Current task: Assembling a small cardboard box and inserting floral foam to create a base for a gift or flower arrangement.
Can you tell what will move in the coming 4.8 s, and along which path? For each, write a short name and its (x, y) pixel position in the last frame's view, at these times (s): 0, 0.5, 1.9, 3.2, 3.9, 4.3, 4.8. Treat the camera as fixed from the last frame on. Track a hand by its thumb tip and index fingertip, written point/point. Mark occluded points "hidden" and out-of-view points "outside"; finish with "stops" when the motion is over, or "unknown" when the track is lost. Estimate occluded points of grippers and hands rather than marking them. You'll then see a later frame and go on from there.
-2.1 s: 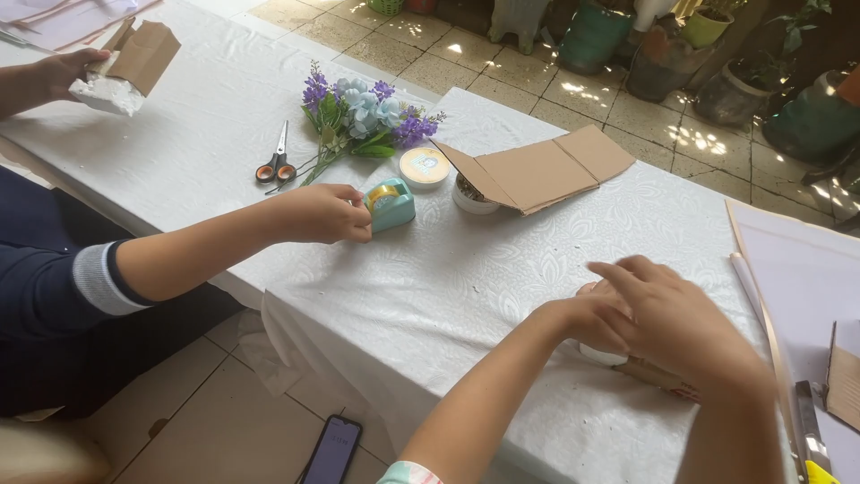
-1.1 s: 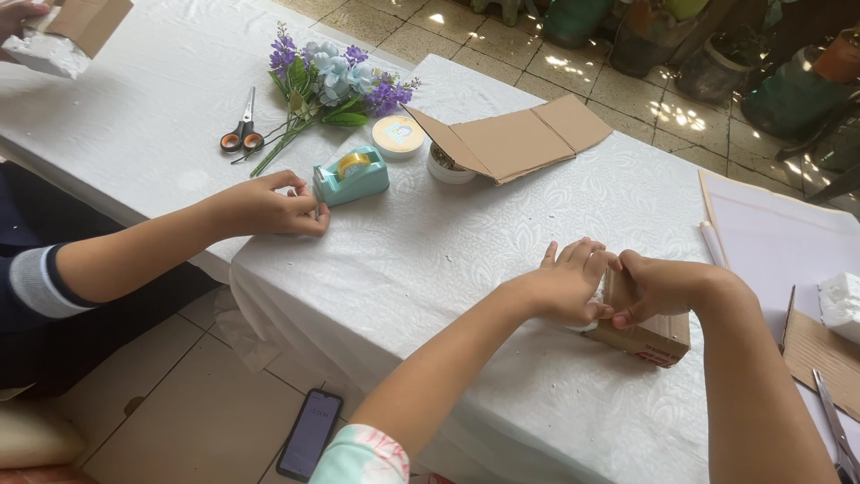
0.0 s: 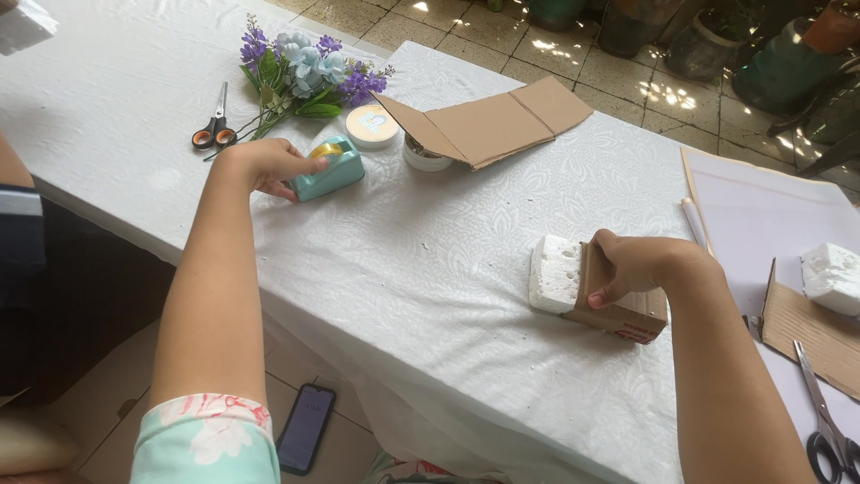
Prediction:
cardboard box with white foam insert: (599, 288) (599, 290) (599, 290) (598, 290) (597, 291) (597, 290) (601, 305)
teal tape dispenser: (329, 169) (378, 185) (369, 174) (369, 177) (367, 181) stops
left hand: (330, 161)/(306, 172) (373, 191)/(352, 183) (340, 167)/(338, 162) (342, 173)/(321, 180) (329, 181)/(329, 182) (275, 153)/(271, 160) (603, 315)/(612, 272)
right hand: (591, 308)/(608, 264) (589, 308)/(605, 265) (593, 308)/(609, 264) (592, 308)/(605, 261) (592, 310)/(602, 260) (590, 307)/(596, 251) (593, 311)/(598, 225)

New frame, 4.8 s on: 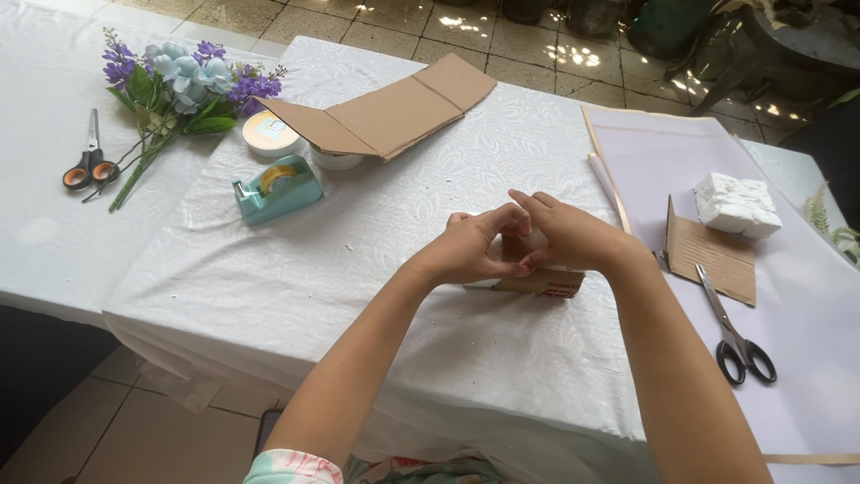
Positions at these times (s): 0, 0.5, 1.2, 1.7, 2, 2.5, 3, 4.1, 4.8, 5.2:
left hand: (526, 278)/(527, 236) (525, 267)/(514, 224) (510, 267)/(505, 235) (513, 264)/(515, 210) (510, 263)/(510, 219) (508, 264)/(516, 233) (508, 263)/(515, 222) (509, 264)/(514, 220) (506, 259)/(514, 213) (520, 272)/(514, 190)
right hand: (518, 276)/(511, 193) (517, 271)/(522, 197) (504, 244)/(503, 230) (553, 221)/(554, 223) (534, 271)/(555, 237) (552, 250)/(556, 244) (526, 266)/(534, 264) (522, 264)/(524, 252) (515, 274)/(521, 248) (515, 276)/(526, 219)

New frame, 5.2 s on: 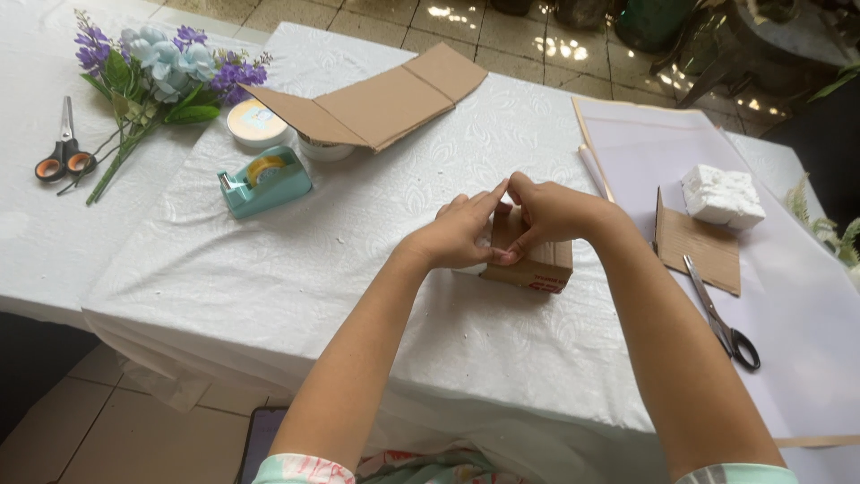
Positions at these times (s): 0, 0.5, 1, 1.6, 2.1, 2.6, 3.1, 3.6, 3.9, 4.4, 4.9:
cardboard box with white foam insert: (519, 247) (515, 246) (512, 252) (506, 235) (513, 241) (513, 241) (513, 241) (513, 241) (513, 241) (513, 241) (523, 242)
teal tape dispenser: (266, 183) (266, 183) (266, 183) (266, 183) (244, 194) (259, 199) (272, 180) (268, 178) (269, 176) (252, 186) (201, 207)
left hand: (511, 263)/(505, 181) (508, 267)/(505, 186) (493, 266)/(501, 192) (311, 231)/(211, 172) (281, 213)/(235, 207) (289, 243)/(214, 153) (311, 211)/(233, 148) (315, 206)/(233, 148) (314, 206)/(236, 149) (282, 236)/(219, 157) (527, 288)/(527, 191)
right hand: (507, 267)/(517, 209) (509, 252)/(516, 204) (499, 283)/(504, 199) (503, 294)/(500, 198) (309, 263)/(308, 244) (263, 200)/(288, 210) (287, 168)/(306, 174) (301, 192)/(318, 211) (303, 196)/(318, 211) (380, 260)/(385, 260) (556, 260)/(589, 227)

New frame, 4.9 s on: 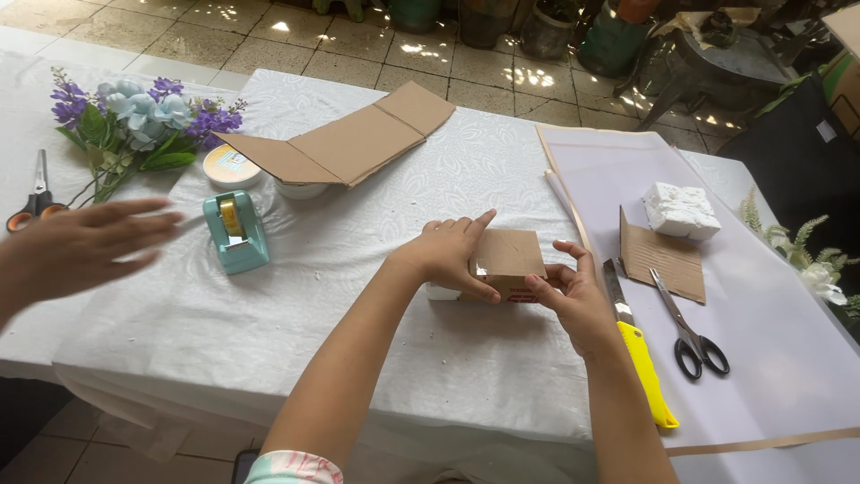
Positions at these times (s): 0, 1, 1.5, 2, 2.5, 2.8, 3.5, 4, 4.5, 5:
cardboard box with white foam insert: (494, 263) (499, 280) (501, 282) (510, 271) (522, 281) (514, 283) (512, 279) (513, 276) (501, 271) (501, 267)
left hand: (499, 308)/(494, 215) (505, 248)/(505, 246) (515, 240)/(513, 251) (529, 246)/(521, 252) (540, 278)/(538, 277) (531, 278)/(529, 277) (531, 282)/(528, 264) (531, 282)/(529, 266) (516, 262)/(525, 250) (523, 258)/(507, 240)
right hand: (525, 279)/(556, 246) (527, 272)/(557, 211) (517, 267)/(568, 218) (520, 271)/(582, 232) (545, 284)/(622, 248) (532, 289)/(614, 241) (541, 275)/(598, 234) (542, 277)/(596, 247) (514, 282)/(577, 247) (531, 301)/(585, 234)

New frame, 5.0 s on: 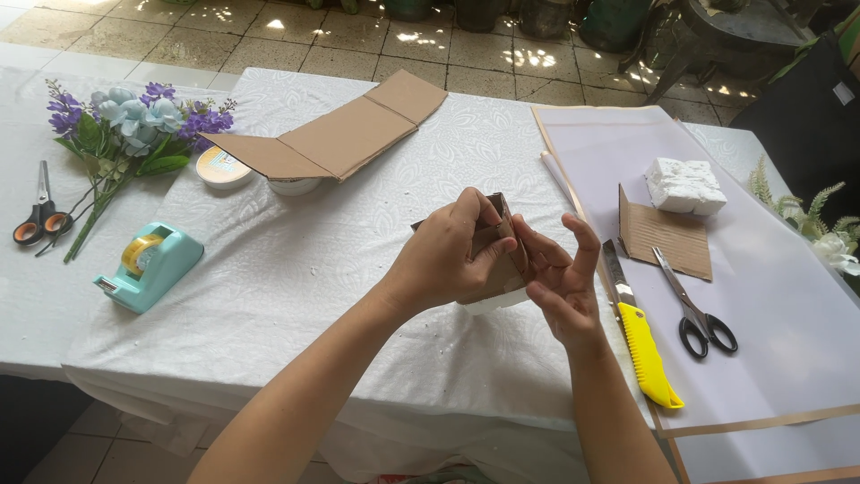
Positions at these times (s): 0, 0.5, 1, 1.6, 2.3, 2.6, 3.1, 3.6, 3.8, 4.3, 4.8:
cardboard box with white foam insert: (489, 255) (492, 254) (505, 252) (495, 241) (510, 254) (520, 259) (523, 262) (504, 270) stops
left hand: (509, 245)/(492, 227) (518, 243)/(505, 225) (529, 241)/(522, 222) (512, 289)/(471, 216) (519, 302)/(483, 236) (526, 307)/(486, 241) (532, 310)/(494, 245) (509, 296)/(487, 220) (516, 309)/(483, 210) stops
right hand: (521, 288)/(572, 217) (509, 273)/(560, 216) (513, 273)/(577, 209) (529, 277)/(593, 210) (544, 275)/(617, 217) (563, 266)/(617, 219) (582, 260)/(625, 209) (581, 300)/(567, 294) (554, 297)/(544, 297) (544, 289)/(542, 296) (536, 289)/(539, 290)

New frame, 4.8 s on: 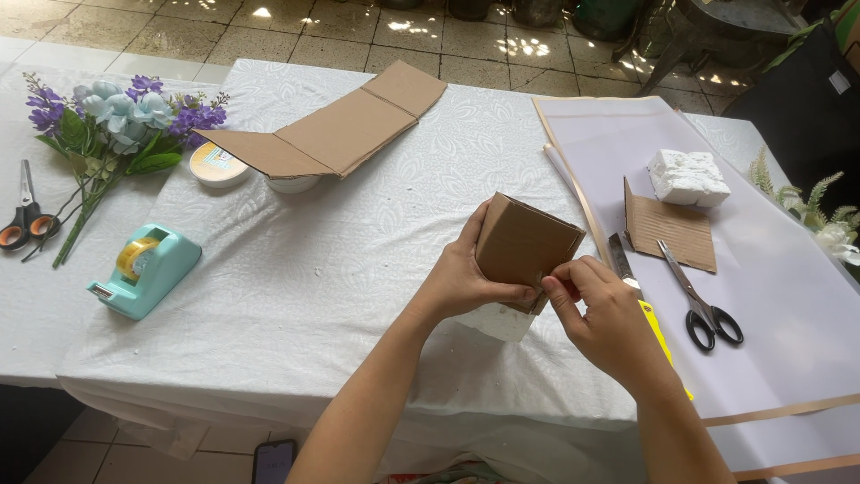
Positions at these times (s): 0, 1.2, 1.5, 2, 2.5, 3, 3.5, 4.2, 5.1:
cardboard box with white foam insert: (520, 265) (536, 255) (534, 256) (532, 260) (536, 278) (527, 271) (543, 269) (528, 278) (516, 287)
teal tape dispenser: (149, 272) (149, 272) (149, 272) (149, 272) (149, 272) (149, 272) (149, 272) (149, 272) (215, 277)
left hand: (530, 304)/(493, 204) (539, 289)/(504, 209) (539, 291)/(503, 211) (532, 302)/(503, 216) (538, 308)/(517, 214) (534, 300)/(503, 212) (522, 279)/(508, 234) (218, 300)/(90, 295) (239, 314)/(168, 224)
right hand: (547, 283)/(549, 284) (562, 291)/(567, 293) (555, 289)/(568, 295) (552, 301)/(624, 254) (599, 315)/(558, 270) (582, 285)/(559, 252) (556, 297)/(589, 232) (537, 233)/(562, 220) (223, 266)/(244, 271)

